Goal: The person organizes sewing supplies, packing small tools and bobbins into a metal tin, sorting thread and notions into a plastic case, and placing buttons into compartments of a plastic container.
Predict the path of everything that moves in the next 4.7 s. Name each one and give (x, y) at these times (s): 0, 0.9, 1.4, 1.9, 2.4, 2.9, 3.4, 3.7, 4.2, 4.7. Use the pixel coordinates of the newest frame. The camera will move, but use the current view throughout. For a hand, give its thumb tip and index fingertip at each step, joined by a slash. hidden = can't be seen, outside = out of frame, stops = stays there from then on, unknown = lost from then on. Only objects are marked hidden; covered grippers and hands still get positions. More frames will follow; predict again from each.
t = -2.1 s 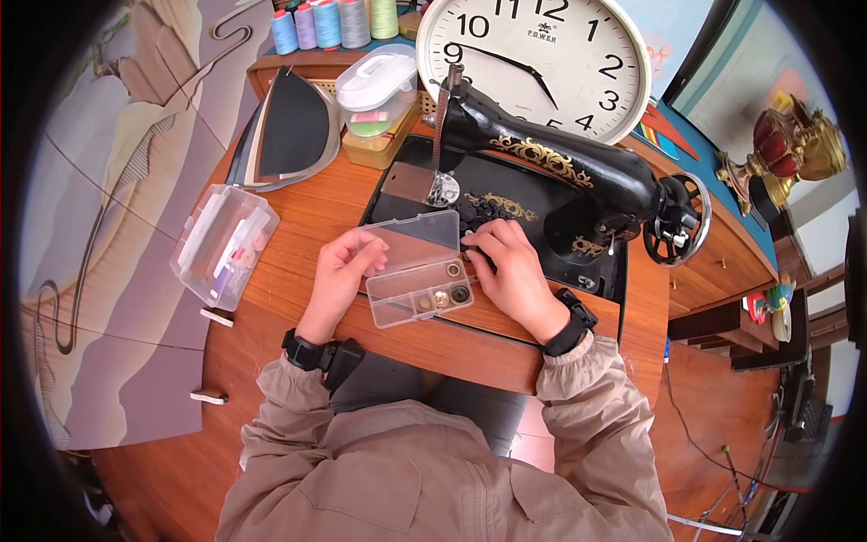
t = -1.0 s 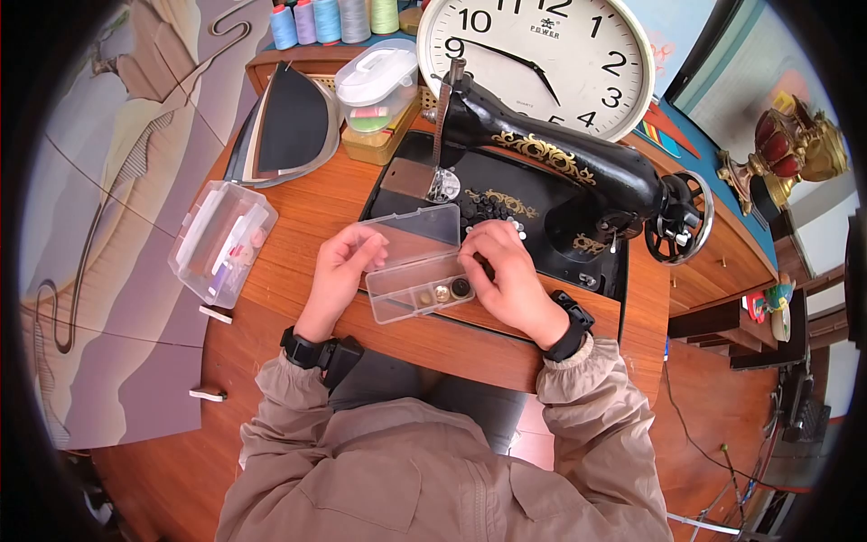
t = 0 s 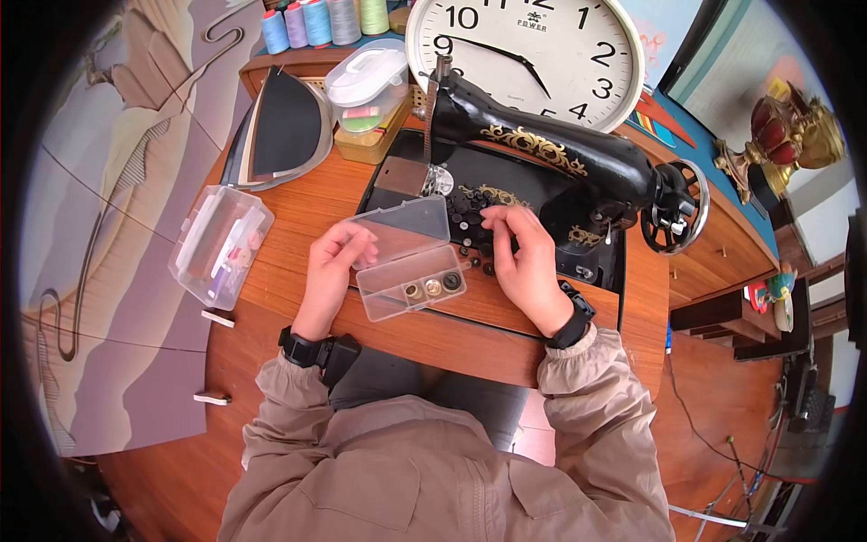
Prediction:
small white button: (509, 219) (509, 219) (509, 219) (508, 220) (508, 221) (494, 264) (470, 330) stops
right hand: (498, 228)/(488, 221) (478, 247)/(478, 240) (523, 215)/(519, 205) (517, 224)/(515, 213) (520, 229)/(516, 217) (463, 254)/(461, 244) (513, 224)/(503, 208) (507, 224)/(502, 213) (450, 277)/(451, 268) (475, 336)/(475, 326)

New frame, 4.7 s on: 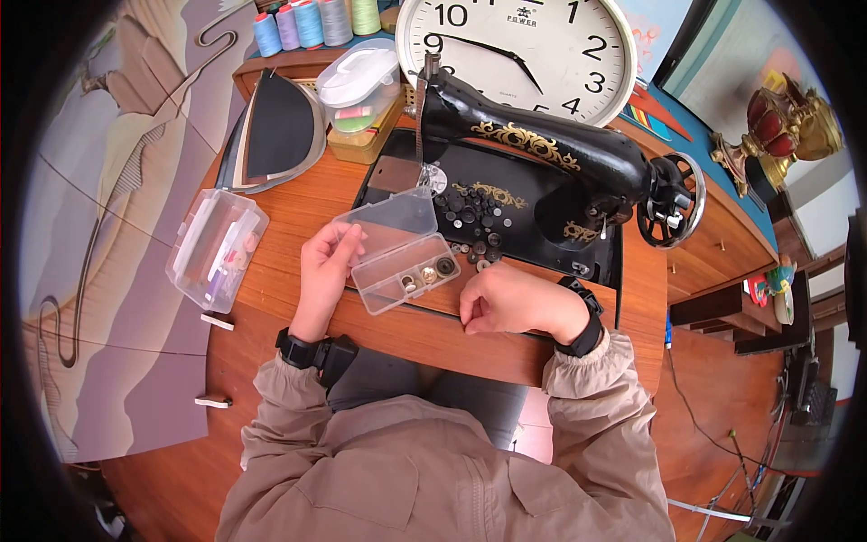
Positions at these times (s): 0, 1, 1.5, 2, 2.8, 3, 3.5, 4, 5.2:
right hand: (471, 334)/(470, 325) (511, 224)/(508, 212) (510, 230)/(514, 225) (506, 230)/(505, 224) (504, 223)/(500, 212) (506, 225)/(505, 219) (455, 259)/(454, 254) (483, 235)/(475, 224) (446, 264)/(437, 246)

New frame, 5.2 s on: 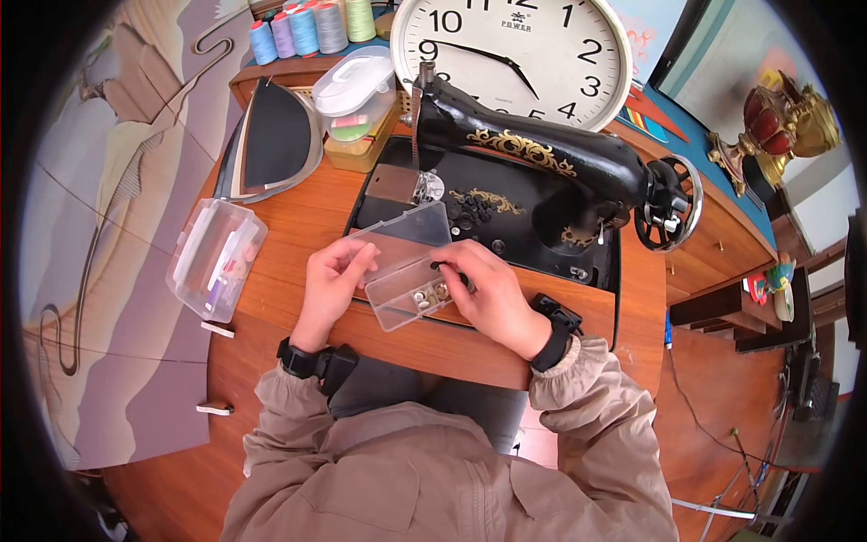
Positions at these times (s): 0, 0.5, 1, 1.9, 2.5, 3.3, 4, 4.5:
dark grey round button: (435, 266) (411, 281) stops
dark brown round button: hidden hidden (451, 253) (427, 271) stops
left hand: (369, 249)/(375, 252) (351, 240)/(360, 248) (365, 247)/(371, 253) stops
right hand: (444, 272)/(435, 255) (501, 238)/(500, 225) (458, 258)/(455, 247) (472, 260)/(473, 254) (463, 259)/(456, 245) (475, 250)/(467, 238) (478, 260)/(477, 250) (463, 258)/(461, 249)

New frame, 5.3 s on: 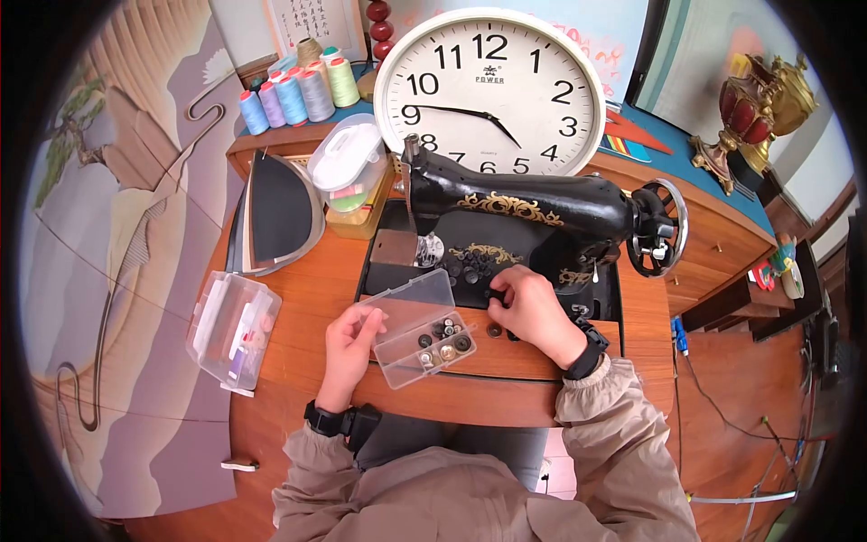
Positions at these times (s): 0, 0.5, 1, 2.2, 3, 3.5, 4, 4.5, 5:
clear plastic compartment box with hinged lid: (415, 328) (415, 328) (414, 327) (414, 327) (416, 328) (417, 330) (415, 336) (418, 341) (421, 345)
left hand: (377, 312)/(383, 316) (377, 313)/(383, 316) (375, 313)/(382, 316) (375, 312)/(383, 317) (375, 312)/(381, 316) (378, 314)/(384, 317) (381, 316)/(383, 321) (381, 322)/(393, 317) (373, 330)/(388, 303)
right hand: (493, 303)/(495, 288) (485, 307)/(484, 293) (503, 320)/(504, 305) (490, 312)/(484, 300) (502, 330)/(501, 311) (466, 316)/(466, 303) (498, 318)/(497, 307) (461, 327)/(457, 315) (471, 327)/(468, 314)

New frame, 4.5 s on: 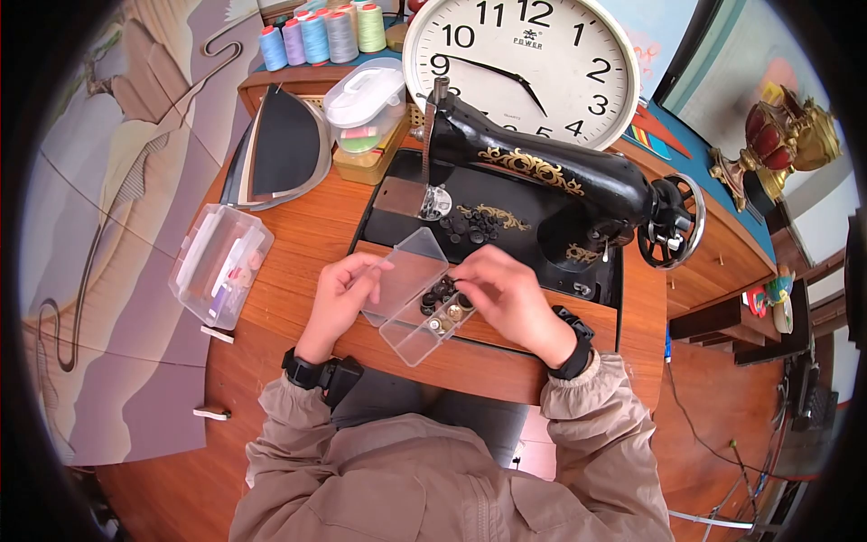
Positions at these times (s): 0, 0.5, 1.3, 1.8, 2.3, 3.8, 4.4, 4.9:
clear plastic compartment box with hinged lid: (415, 295) (417, 299) (413, 324) (426, 326) (434, 318) stops
large black button: hidden (476, 237) (476, 237) (476, 237) (475, 238) (463, 314) stops
left hand: (378, 270)/(391, 266) (369, 276)/(389, 251) (379, 286)/(398, 263) (377, 271)/(384, 288) (397, 287)/(393, 296) (403, 297)/(403, 283) (403, 296)/(403, 285) (381, 299)/(406, 305)
right hand: (463, 285)/(461, 271) (471, 289)/(470, 274) (461, 286)/(461, 260) (459, 309)/(458, 284) (490, 259)/(475, 236) (487, 254)/(477, 242) (484, 259)/(479, 251) (485, 262)/(460, 235)

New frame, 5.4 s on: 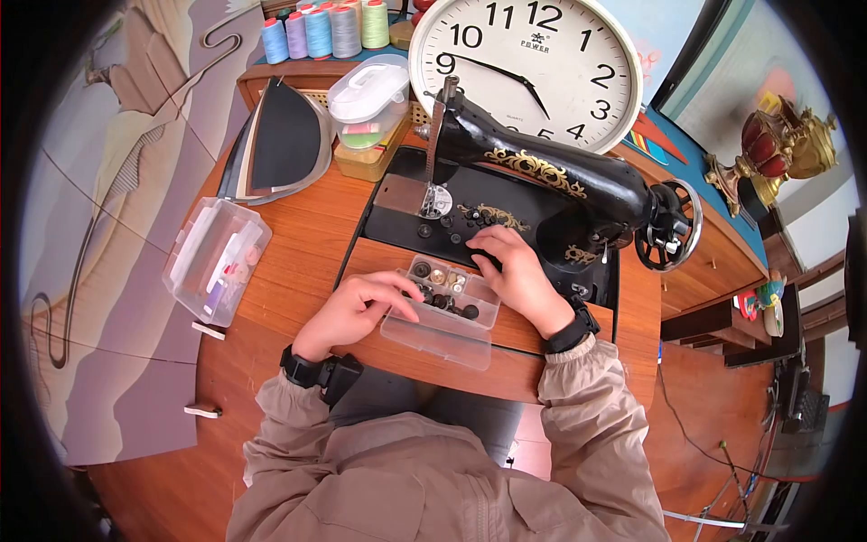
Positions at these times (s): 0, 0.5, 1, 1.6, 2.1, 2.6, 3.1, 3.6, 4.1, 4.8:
clear plastic compartment box with hinged lid: (442, 313) (446, 315) (447, 311) (449, 304) (441, 300) (433, 295) stops
left hand: (390, 307)/(414, 319) (399, 321)/(416, 319) (409, 325)/(418, 319) (404, 318)/(411, 315) (401, 310)/(404, 308) (393, 310)/(396, 305) (392, 310)/(396, 305) (391, 306)/(395, 302) (394, 309)/(397, 304) (389, 299)/(392, 297)
right hand: (479, 259)/(472, 245) (475, 272)/(474, 265) (463, 271)/(458, 248) (489, 254)/(487, 245) (471, 260)/(467, 237) (447, 255)/(456, 217) (477, 255)/(473, 244) (459, 269)/(453, 264) (432, 277)/(433, 236) (477, 258)/(475, 247)

